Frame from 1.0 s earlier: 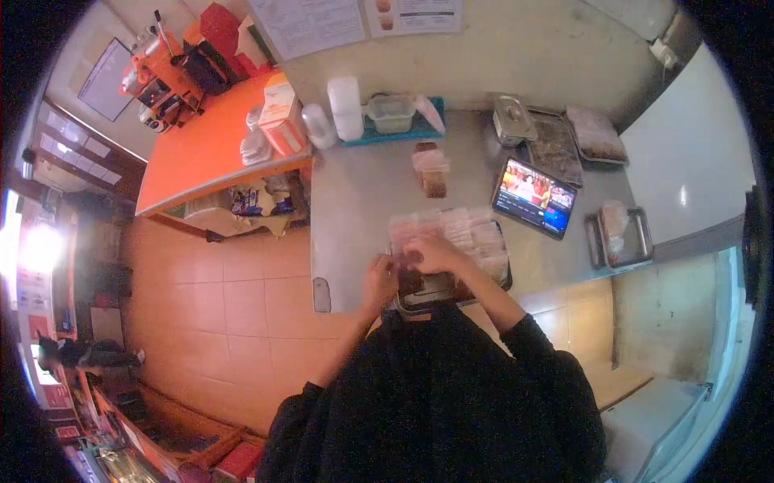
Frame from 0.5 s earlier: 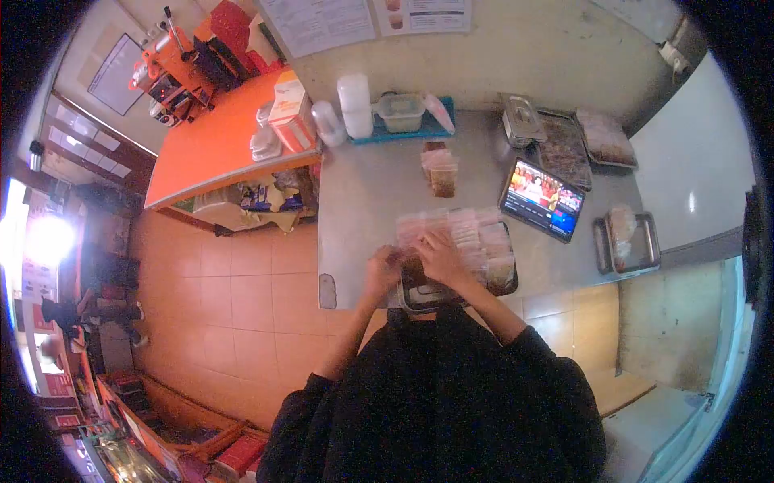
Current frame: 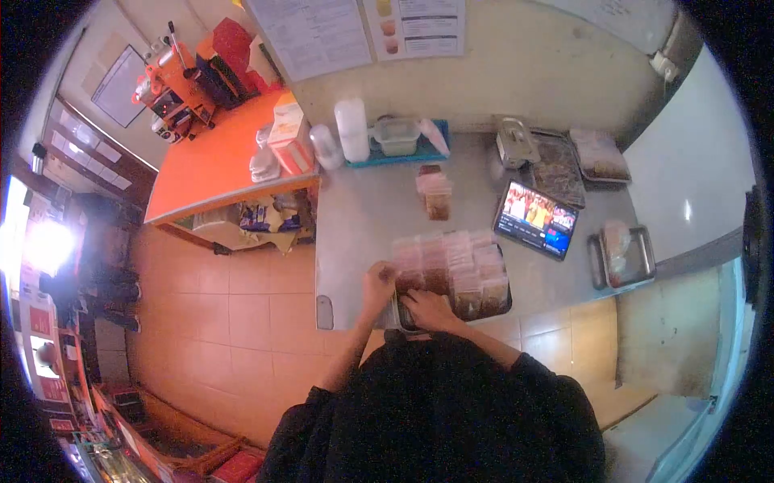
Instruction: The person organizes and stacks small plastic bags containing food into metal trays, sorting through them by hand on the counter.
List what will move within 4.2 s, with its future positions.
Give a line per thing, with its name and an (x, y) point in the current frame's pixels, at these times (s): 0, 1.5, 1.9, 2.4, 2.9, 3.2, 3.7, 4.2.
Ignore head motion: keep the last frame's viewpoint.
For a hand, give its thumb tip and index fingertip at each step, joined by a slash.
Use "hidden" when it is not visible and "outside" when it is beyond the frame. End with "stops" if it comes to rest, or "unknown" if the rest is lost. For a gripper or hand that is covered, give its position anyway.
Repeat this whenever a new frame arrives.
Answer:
small clear bag of brown food: (437, 202) (427, 251) (432, 282) (431, 273) stops
left hand: (398, 273)/(393, 270) (410, 238)/(422, 240) (386, 280)/(398, 288) (443, 302)/(443, 303) (448, 298)/(448, 298) (447, 298)/(446, 299) (449, 299)/(448, 299) (435, 299)/(440, 303)
right hand: (412, 311)/(404, 299) (434, 224)/(439, 227) (434, 275)/(436, 274) (436, 273)/(432, 266) (434, 267)/(433, 261) (443, 271)/(440, 264) (444, 264)/(442, 259) (438, 265)/(439, 257)

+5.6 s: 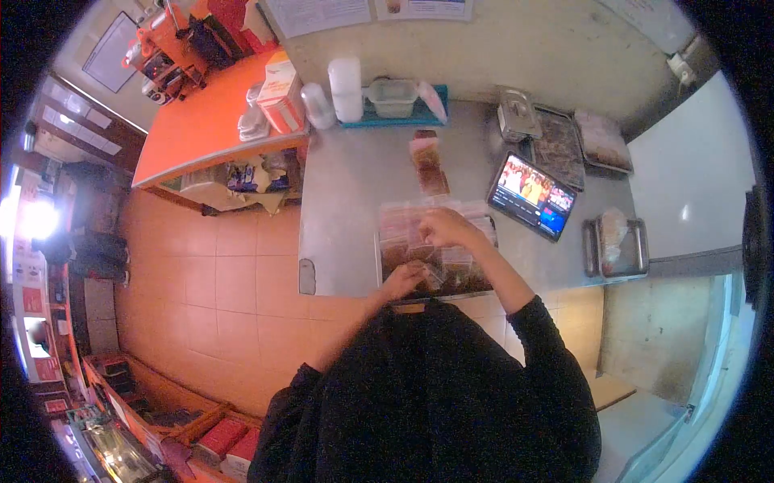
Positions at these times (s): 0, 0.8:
left hand: (427, 273)/(427, 270) (407, 271)/(414, 271)
right hand: (431, 243)/(426, 238) (416, 267)/(418, 261)

